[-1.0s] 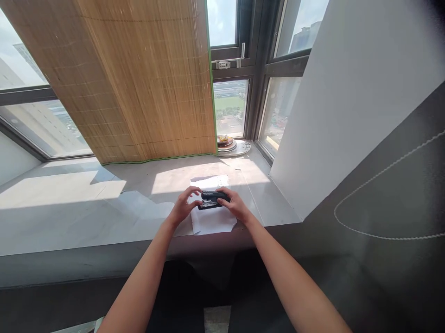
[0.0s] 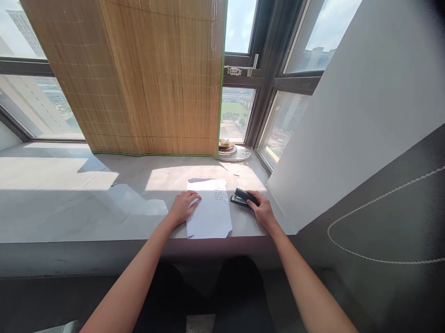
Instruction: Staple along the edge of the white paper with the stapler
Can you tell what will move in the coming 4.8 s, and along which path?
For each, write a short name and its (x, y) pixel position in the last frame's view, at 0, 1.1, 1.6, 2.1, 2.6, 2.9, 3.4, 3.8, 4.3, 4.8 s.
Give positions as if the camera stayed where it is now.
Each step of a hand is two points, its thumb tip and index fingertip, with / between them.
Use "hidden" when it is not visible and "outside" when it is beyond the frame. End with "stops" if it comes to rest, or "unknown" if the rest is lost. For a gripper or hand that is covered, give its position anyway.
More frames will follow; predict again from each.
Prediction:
left hand: (196, 202)/(201, 200) (225, 221)/(233, 210) (225, 221)/(233, 211) (225, 222)/(233, 211) (225, 221)/(233, 210) (225, 221)/(232, 209) (225, 220)/(231, 204) (225, 220)/(229, 206) (224, 220)/(229, 203) (224, 220)/(228, 202)
right hand: (248, 200)/(245, 192) (243, 203)/(231, 191) (242, 203)/(229, 193) (242, 205)/(227, 195) (245, 202)/(230, 193) (239, 199)/(232, 187) (242, 198)/(236, 186) (246, 196)/(242, 185) (248, 200)/(246, 195) (233, 215)/(231, 212)

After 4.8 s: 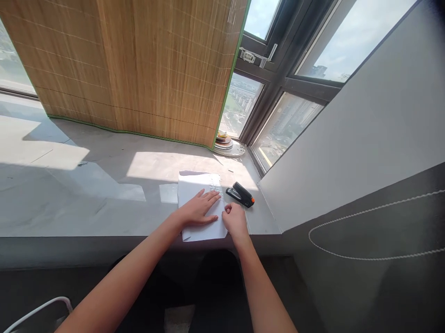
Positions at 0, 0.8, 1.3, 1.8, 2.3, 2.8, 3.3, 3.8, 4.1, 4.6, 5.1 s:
black stapler with orange button: (241, 195) (241, 195) (241, 195) (241, 195) (241, 195) (241, 195) (239, 193) (196, 199) (224, 202) (180, 202) (180, 202)
white paper sheets: (202, 206) (200, 206) (200, 206) (201, 207) (200, 206) (199, 205) (200, 203) (201, 207) (229, 211) (182, 215) (182, 215)
left hand: (218, 218)/(222, 198) (216, 217)/(222, 198) (216, 217)/(222, 199) (217, 217)/(221, 200) (218, 211)/(220, 192) (174, 180)/(177, 179) (153, 190)/(153, 182) (152, 190)/(152, 183) (152, 190)/(152, 182) (152, 191)/(152, 183) (137, 192)/(146, 185)
right hand: (225, 213)/(223, 209) (223, 205)/(222, 199) (223, 204)/(222, 199) (223, 204)/(222, 199) (224, 205)/(225, 198) (201, 206)/(196, 199) (238, 196)/(239, 192) (199, 203)/(197, 200) (224, 206)/(224, 204) (225, 178)/(225, 170) (178, 174)/(182, 164)

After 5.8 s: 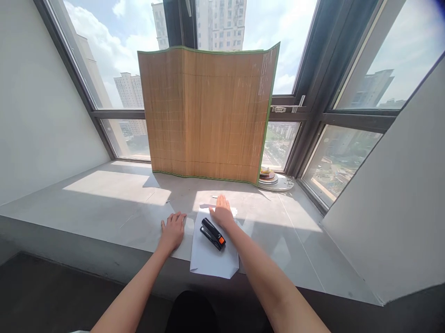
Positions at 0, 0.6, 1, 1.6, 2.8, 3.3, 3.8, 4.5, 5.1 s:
black stapler with orange button: (213, 234) (213, 234) (213, 234) (213, 234) (245, 233) (244, 234) (242, 235) (242, 237) (245, 240)
left hand: (180, 223)/(185, 217) (181, 222)/(185, 216) (181, 221)/(185, 216) (181, 221)/(183, 216) (230, 249)/(229, 233) (230, 249)/(224, 226) (199, 224)/(211, 218) (209, 239)/(208, 233) (220, 239)/(236, 235)
right hand: (211, 208)/(217, 197) (250, 228)/(252, 237) (252, 231)/(256, 240) (254, 231)/(257, 241) (259, 244)/(257, 232) (258, 242)/(257, 234) (245, 238)/(239, 231) (242, 242)/(241, 232) (229, 261)/(221, 259)

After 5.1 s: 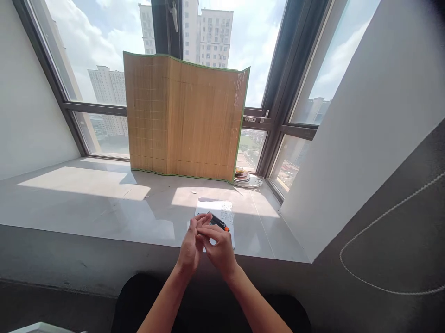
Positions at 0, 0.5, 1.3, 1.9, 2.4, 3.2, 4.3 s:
small strip of staples: (193, 192) (193, 192) (193, 192) (193, 201) (199, 207) (204, 217) (205, 217)
left hand: (193, 216)/(207, 215) (178, 221)/(175, 214) (185, 207)/(187, 204) (191, 203)/(193, 204) (199, 209)/(200, 209) (201, 214)/(203, 217) (202, 215)/(203, 219)
right hand: (200, 234)/(193, 232) (247, 205)/(245, 206) (242, 213)/(242, 208) (243, 213)/(242, 209) (230, 212)/(227, 215) (216, 226)/(212, 213) (216, 225)/(212, 213)

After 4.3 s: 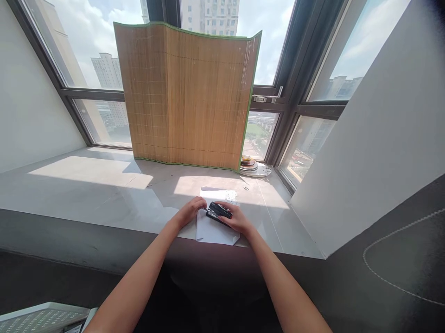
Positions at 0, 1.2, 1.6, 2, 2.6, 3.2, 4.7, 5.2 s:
black stapler with orange button: (220, 212) (224, 209) (224, 210) (223, 210) (223, 210) (225, 210) (257, 219) (250, 213)
left hand: (204, 206)/(205, 210) (203, 203)/(206, 200) (206, 207)/(208, 209) (206, 210)/(207, 212) (207, 210)/(208, 212) (205, 210)/(208, 212) (211, 215)/(214, 208) (213, 217)/(215, 212)
right hand: (219, 217)/(215, 204) (224, 212)/(220, 204) (223, 212)/(220, 204) (224, 213)/(220, 204) (224, 213)/(220, 204) (224, 211)/(221, 203) (255, 218)/(254, 211) (246, 214)/(242, 207)

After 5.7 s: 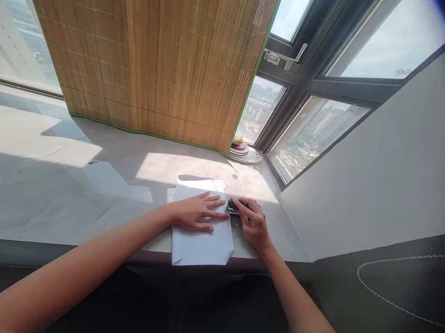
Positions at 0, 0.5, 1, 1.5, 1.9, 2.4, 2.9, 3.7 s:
black stapler with orange button: (238, 207) (238, 207) (239, 208) (240, 208) (243, 202) (243, 200) (205, 199) (233, 208)
white paper sheets: (202, 220) (202, 220) (202, 220) (202, 220) (202, 220) (202, 220) (212, 219) (235, 221)
left hand: (212, 230)/(227, 219) (215, 230)/(225, 215) (214, 229)/(229, 217) (214, 229)/(230, 217) (215, 226)/(229, 209) (149, 182)/(148, 175) stops
right hand: (241, 209)/(232, 198) (240, 209)/(229, 199) (240, 209)/(228, 200) (243, 209)/(230, 200) (248, 203)/(243, 191) (245, 203)/(247, 199) (208, 208)/(209, 204) (226, 185)/(230, 177)

